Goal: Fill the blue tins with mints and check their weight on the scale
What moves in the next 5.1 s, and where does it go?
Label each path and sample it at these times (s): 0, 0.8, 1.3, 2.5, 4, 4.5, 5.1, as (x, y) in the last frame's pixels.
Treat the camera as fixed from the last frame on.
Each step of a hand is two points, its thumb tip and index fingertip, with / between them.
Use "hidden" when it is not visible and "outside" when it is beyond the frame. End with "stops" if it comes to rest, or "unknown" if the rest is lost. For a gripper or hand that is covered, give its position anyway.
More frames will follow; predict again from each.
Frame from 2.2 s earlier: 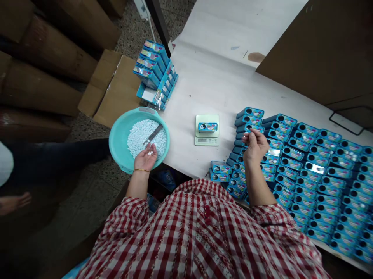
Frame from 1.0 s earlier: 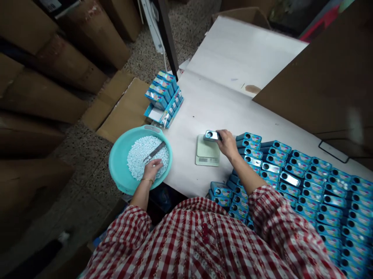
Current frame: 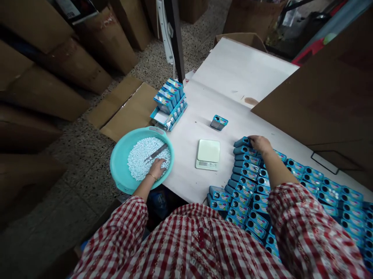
blue mint tin: (244, 142) (205, 152) (210, 152) (202, 154) (212, 156) (212, 157) (216, 154)
handful of white mints: hidden (147, 169) (145, 169) hidden hidden hidden (189, 158)
left hand: (165, 169)/(166, 163) (144, 162)/(145, 164) (140, 162)/(143, 164) (189, 152)/(195, 149) (204, 150)/(208, 150) (205, 151)/(209, 149) (189, 152)/(192, 149)
right hand: (251, 141)/(247, 139) (207, 150)/(206, 150) (236, 153)/(233, 149) (197, 167)/(187, 162) (211, 170)/(198, 164) (211, 170)/(198, 165) (219, 158)/(222, 151)

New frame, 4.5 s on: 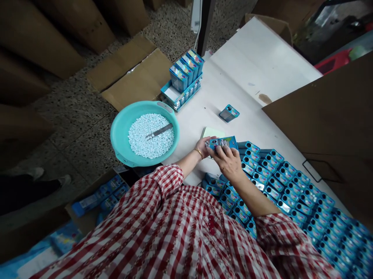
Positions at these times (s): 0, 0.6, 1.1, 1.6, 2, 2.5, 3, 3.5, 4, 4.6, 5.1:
blue mint tin: (222, 144) (224, 143) (218, 143) (218, 143) (218, 143) (218, 143) (218, 143) (219, 143) (225, 118) (226, 120) (226, 120)
blue mint tin: (249, 146) (249, 146) (249, 146) (249, 146) (249, 146) (249, 146) (249, 146) (249, 146) (249, 146) (243, 142) (216, 142)
handful of white mints: hidden (194, 142) (163, 152) (185, 175) (187, 176) (187, 166) (177, 165) (178, 164) (178, 161) (182, 164) (180, 164)
left hand: (211, 138)/(216, 138) (195, 136)/(199, 134) (164, 145)/(168, 143) (189, 168)/(196, 168) (192, 171)/(195, 170) (189, 160)/(194, 159) (179, 159)/(184, 156) (180, 158)/(184, 155) (179, 156)/(184, 152) (184, 158)/(189, 155) (182, 159)/(187, 156)
right hand: (217, 157)/(206, 149) (225, 147)/(229, 141) (224, 153)/(230, 143) (192, 181)/(186, 173) (196, 181)/(191, 179) (217, 142)/(215, 139) (246, 158)/(245, 154) (219, 148)/(223, 136) (226, 121)/(227, 113) (246, 140)/(244, 140) (217, 144)/(217, 141)

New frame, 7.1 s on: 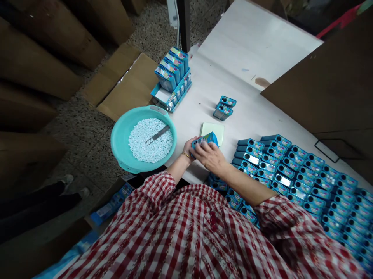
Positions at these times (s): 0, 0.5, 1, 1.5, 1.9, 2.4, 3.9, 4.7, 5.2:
blue mint tin: (205, 141) (215, 136) (216, 136) (216, 136) (216, 136) (216, 136) (216, 136) (216, 136) (208, 148)
small digital scale: (212, 136) (212, 136) (212, 136) (212, 136) (212, 136) (206, 150) stops
handful of white mints: hidden (183, 146) (180, 165) (184, 175) (184, 165) (183, 165) (189, 168) (161, 159) (154, 155)
left hand: (197, 137)/(203, 138) (184, 139)/(187, 138) (181, 159)/(185, 156) (190, 167)/(194, 167) (186, 158)/(190, 159) (185, 159)/(188, 158) (191, 160)/(197, 159) (160, 152)/(164, 149) (158, 148)/(158, 146)
right hand: (200, 155)/(190, 153) (215, 138)/(219, 133) (201, 170)/(196, 165) (190, 179)/(185, 177) (232, 125)/(225, 126) (214, 137)/(209, 135) (206, 151)/(201, 149) (234, 151)/(233, 147) (211, 155)/(213, 143)

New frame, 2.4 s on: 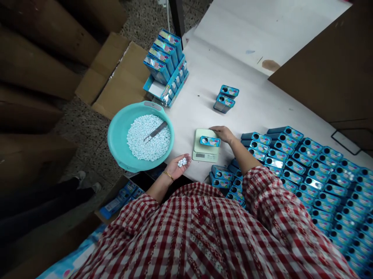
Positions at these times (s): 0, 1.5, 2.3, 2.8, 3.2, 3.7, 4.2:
blue mint tin: (210, 142) (210, 142) (210, 142) (208, 144) (208, 138) (220, 110) (220, 110)
blue mint tin: (257, 138) (257, 138) (257, 138) (257, 138) (257, 138) (257, 138) (233, 134)
handful of white mints: (182, 162) (187, 166) (157, 157) (152, 153) hidden hidden hidden
left hand: (184, 156)/(187, 155) (189, 157)/(195, 156) (157, 150)/(160, 146) (155, 146)/(155, 143) (165, 151)/(163, 142) (165, 150)/(165, 145) (140, 140)/(142, 143)
right hand: (215, 130)/(209, 129) (205, 148)/(200, 145) (235, 147)/(234, 142) (210, 152)/(212, 138) (213, 142)/(211, 133) (250, 130)/(249, 122) (239, 135)/(238, 133)

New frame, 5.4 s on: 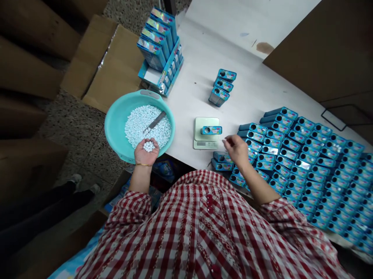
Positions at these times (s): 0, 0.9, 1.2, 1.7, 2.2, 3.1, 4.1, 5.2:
blue mint tin: (212, 130) (194, 132) (194, 125) (203, 129) stops
handful of white mints: (149, 146) hidden hidden (191, 134) (174, 142) (182, 163) (186, 155) (182, 159)
left hand: (144, 138)/(147, 140) (187, 128)/(192, 127) (189, 126)/(193, 125) (192, 125)/(194, 124) (173, 135)/(177, 132) (186, 155)/(192, 151) (189, 146)/(195, 141) (183, 150)/(190, 146)
right hand: (220, 143)/(221, 139) (193, 150)/(181, 150) (197, 140)/(184, 137) (213, 133)/(207, 124) (212, 134)/(214, 123) (189, 163)/(185, 161) (195, 154)/(189, 149) (206, 131)/(202, 127)

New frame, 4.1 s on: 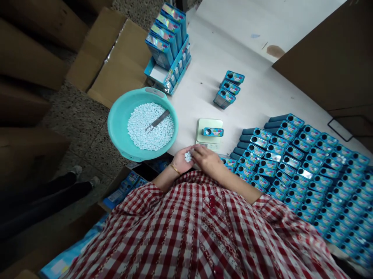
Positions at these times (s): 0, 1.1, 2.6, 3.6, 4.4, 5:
blue mint tin: (213, 132) (213, 132) (217, 108) (222, 105) stops
blue mint tin: (228, 161) (228, 161) (228, 161) (224, 159) (212, 135) (212, 135)
handful of white mints: (188, 157) (183, 160) (176, 153) (179, 156) (183, 161) (182, 165)
left hand: (191, 147)/(198, 143) (185, 151)/(192, 147) (178, 145)/(184, 141) (181, 148)/(187, 145) (186, 151)/(195, 149) (188, 156)/(194, 154)
right hand: (197, 156)/(191, 151) (210, 133)/(206, 130) (221, 115)/(220, 105) (231, 155)/(227, 156) (188, 165)/(183, 158) (189, 167)/(184, 164)

